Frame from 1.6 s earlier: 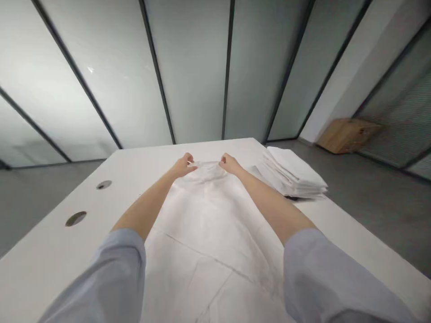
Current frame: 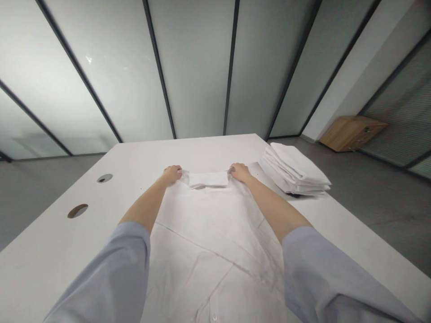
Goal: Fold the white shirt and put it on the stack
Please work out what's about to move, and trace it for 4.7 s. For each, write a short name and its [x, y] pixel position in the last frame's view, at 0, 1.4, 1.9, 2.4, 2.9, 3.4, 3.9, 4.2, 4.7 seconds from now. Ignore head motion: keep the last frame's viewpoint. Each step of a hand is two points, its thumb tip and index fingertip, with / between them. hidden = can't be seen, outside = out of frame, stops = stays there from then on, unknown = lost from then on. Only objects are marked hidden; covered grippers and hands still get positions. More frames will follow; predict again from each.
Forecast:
white shirt: [212, 251] [214, 252] [213, 246] [213, 229] [213, 219] [211, 210] [209, 201] [207, 192] [206, 192]
left hand: [179, 174]/[181, 171] [199, 182]/[192, 171] [203, 192]/[194, 182] [205, 189]/[197, 185] unknown
right hand: [232, 172]/[229, 169] [219, 179]/[222, 170] [214, 193]/[219, 182] [213, 181]/[219, 176] [214, 189]/[218, 178] [219, 185]/[220, 178] [220, 191]/[222, 182] [220, 182]/[223, 178] [227, 192]/[227, 185]

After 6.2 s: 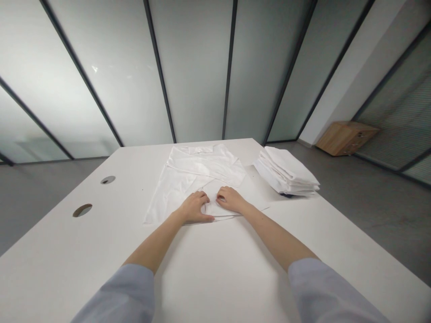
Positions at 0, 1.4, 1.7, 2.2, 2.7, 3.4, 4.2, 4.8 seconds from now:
white shirt: [204, 181] [205, 183] [202, 186] [205, 188] [210, 210] [208, 194] [206, 194] [201, 206]
left hand: [213, 219]/[209, 204] [151, 214]/[160, 211] [138, 193]/[139, 192] [169, 182]/[170, 180] [160, 191]/[163, 191] [168, 171]/[165, 171] [187, 198]/[180, 188] [194, 203]/[186, 197]
right hand: [217, 199]/[217, 199] [260, 202]/[251, 201] [269, 181]/[266, 182] [236, 177]/[233, 176] [255, 191]/[251, 193] [248, 171]/[247, 171] [224, 194]/[225, 186] [223, 182]/[226, 172]

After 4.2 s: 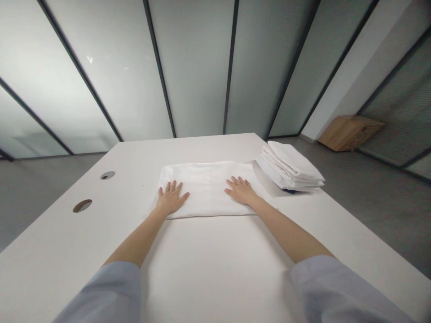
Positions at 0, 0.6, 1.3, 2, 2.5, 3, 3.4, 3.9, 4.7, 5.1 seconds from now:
white shirt: [207, 189] [202, 202] [207, 196] [208, 196] [208, 196] [209, 197] [209, 195] [209, 157] [213, 188] [211, 188]
left hand: [188, 194]/[181, 184] [195, 199]/[187, 192] [205, 193]/[198, 184] [188, 183]/[181, 175] [185, 183]/[181, 182] [184, 178]/[176, 172] [183, 174]/[181, 168] [180, 147]/[177, 136] [203, 186]/[198, 178] [208, 198]/[199, 186]
right hand: [226, 190]/[227, 182] [225, 178]/[228, 167] [213, 184]/[214, 174] [226, 181]/[225, 175] [231, 179]/[234, 180] [232, 177]/[233, 172] [236, 173]/[232, 169] [238, 140]/[237, 134] [226, 181]/[224, 177] [222, 189]/[221, 181]

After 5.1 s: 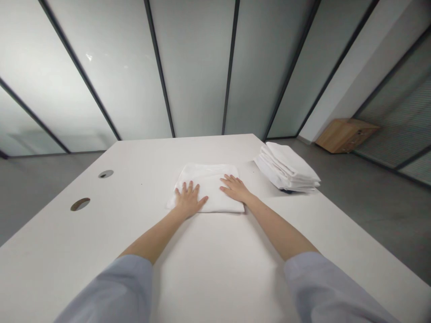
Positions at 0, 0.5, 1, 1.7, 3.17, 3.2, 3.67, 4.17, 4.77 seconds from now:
white shirt: [209, 188] [207, 194] [214, 187] [212, 187] [214, 183] [214, 183] [214, 187] [212, 183] [213, 179]
left hand: [207, 198]/[198, 186] [193, 187]/[191, 176] [200, 193]/[190, 190] [199, 211]/[197, 192] [189, 205]/[191, 185] [189, 203]/[193, 185] [185, 205]/[190, 196] [187, 190]/[185, 186] [187, 175]/[186, 183]
right hand: [220, 189]/[220, 181] [219, 198]/[218, 196] [229, 179]/[228, 170] [225, 211]/[223, 192] [243, 192]/[238, 189] [243, 192]/[238, 188] [244, 200]/[237, 193] [237, 194]/[235, 190] [238, 176]/[236, 182]

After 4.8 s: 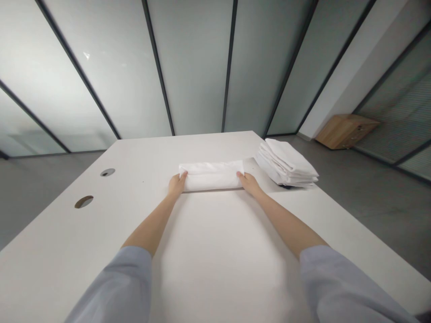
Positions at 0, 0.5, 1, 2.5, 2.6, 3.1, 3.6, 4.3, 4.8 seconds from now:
white shirt: [212, 176] [213, 179] [211, 180] [216, 186] [216, 185] [219, 186] [240, 184] [259, 168] [274, 160]
left hand: [186, 172]/[186, 181] [193, 175]/[188, 165] [207, 181]/[202, 173] [206, 190]/[197, 197] [207, 192]/[198, 198] [194, 183]/[194, 188] [188, 179]/[188, 185] stops
right hand: [237, 173]/[235, 179] [230, 175]/[233, 163] [215, 180]/[215, 173] [226, 181]/[229, 185] [224, 183]/[229, 186] [224, 188]/[224, 183] [247, 181]/[246, 178] [261, 159]/[264, 156] unknown

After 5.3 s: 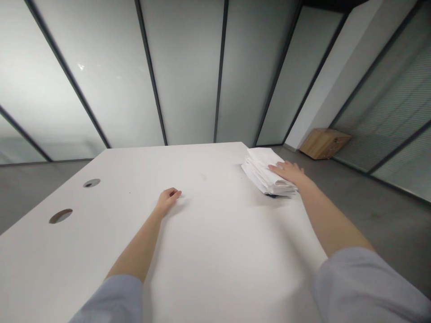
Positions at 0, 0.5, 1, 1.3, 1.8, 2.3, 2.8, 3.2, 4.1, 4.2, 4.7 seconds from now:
left hand: [181, 192]/[178, 198] [181, 193]/[179, 197] [180, 195]/[174, 186] [184, 199]/[176, 188] [188, 203]/[177, 191] stops
right hand: [269, 167]/[273, 166] [266, 171]/[270, 165] [213, 190]/[215, 182] [210, 197]/[215, 187] [209, 199]/[215, 187] unknown

